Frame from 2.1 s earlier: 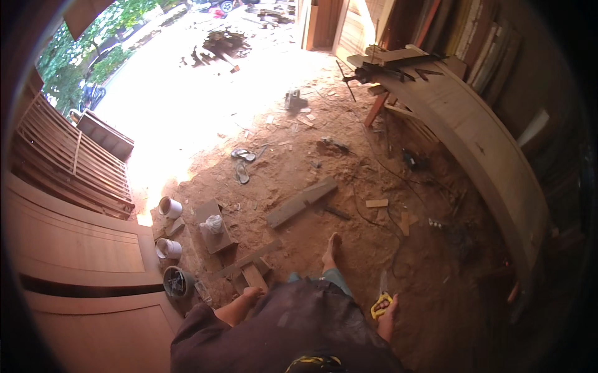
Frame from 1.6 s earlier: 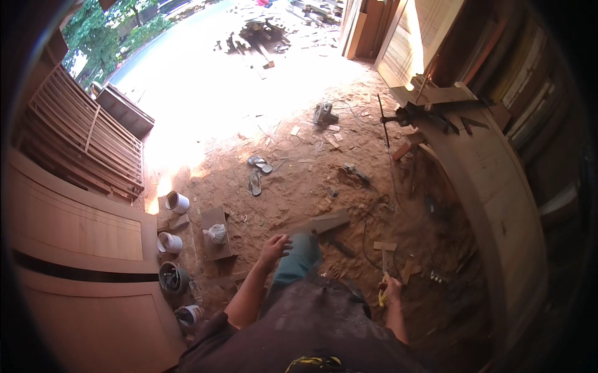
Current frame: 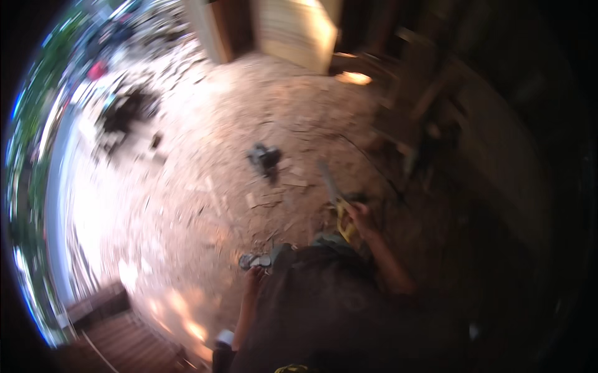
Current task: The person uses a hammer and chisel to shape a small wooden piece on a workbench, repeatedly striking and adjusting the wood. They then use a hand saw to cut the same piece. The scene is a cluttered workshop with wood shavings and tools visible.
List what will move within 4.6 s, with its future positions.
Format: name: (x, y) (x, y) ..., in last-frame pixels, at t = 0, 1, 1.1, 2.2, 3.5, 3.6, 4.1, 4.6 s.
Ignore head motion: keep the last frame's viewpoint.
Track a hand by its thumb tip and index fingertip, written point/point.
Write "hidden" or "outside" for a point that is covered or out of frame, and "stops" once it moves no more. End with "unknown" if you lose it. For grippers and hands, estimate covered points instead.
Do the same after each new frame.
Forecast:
hand saw with yellow handle: (336, 198) (368, 156) (369, 155) (380, 137) (372, 140) (373, 140) (372, 138) (377, 139)
left hand: (255, 264)/(259, 262) (399, 110)/(404, 109) (405, 112)/(410, 111) (404, 104)/(399, 94) (407, 108)/(404, 96) (404, 105)/(402, 93) stops
right hand: (348, 205)/(346, 207) (356, 184)/(354, 177) (359, 182)/(357, 174) (354, 143)/(371, 146) (351, 157)/(356, 154) (352, 157)/(358, 155) (351, 150)/(360, 149) (357, 153)/(362, 152)

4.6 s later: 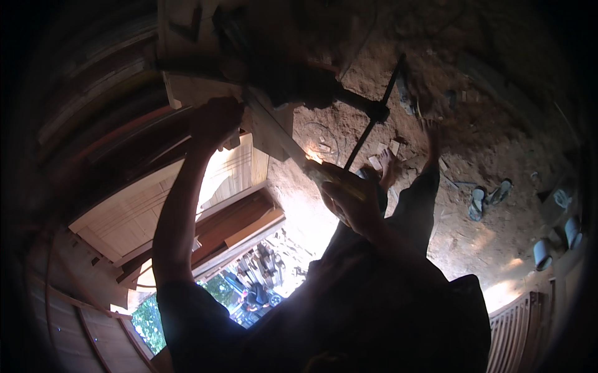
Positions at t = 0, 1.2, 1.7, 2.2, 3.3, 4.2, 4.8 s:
hand saw with yellow handle: (297, 155) (328, 177) (298, 164) (295, 164) (291, 162) (292, 157) (290, 165)
left hand: (239, 108)/(230, 113) (237, 103)/(231, 105) (240, 93)/(230, 93) (244, 92)/(232, 89) (244, 93)/(233, 87) (245, 94)/(235, 89) (242, 91)/(228, 86)
right hand: (325, 185)/(322, 175) (359, 215)/(355, 198) (316, 193)/(317, 181) (310, 191)/(311, 176) (308, 189)/(306, 171) (307, 192)/(312, 178) (306, 186)/(305, 169)

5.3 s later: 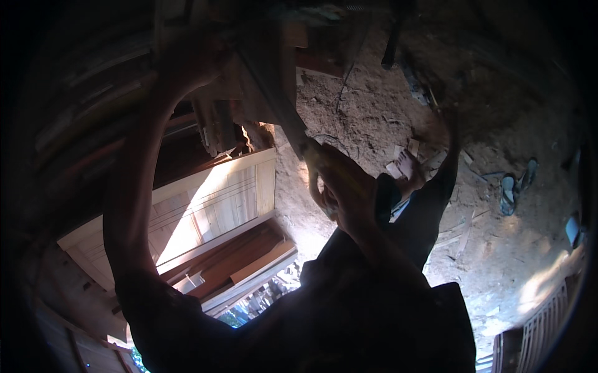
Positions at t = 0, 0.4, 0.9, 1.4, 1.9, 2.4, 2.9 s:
hand saw with yellow handle: (297, 133) (289, 125) (291, 129) (297, 130) (298, 127) (307, 128) (307, 116)
left hand: (239, 47)/(222, 52) (236, 50)/(221, 57) (237, 50)/(223, 54) (237, 46)/(228, 45) (233, 49)/(231, 44) (238, 50)/(231, 49) (234, 54)/(228, 54)
right hand: (323, 162)/(318, 143) (318, 166)/(320, 144) (321, 156)/(315, 140) (320, 173)/(321, 150) (324, 160)/(322, 141) (326, 165)/(327, 143) (334, 163)/(335, 142)

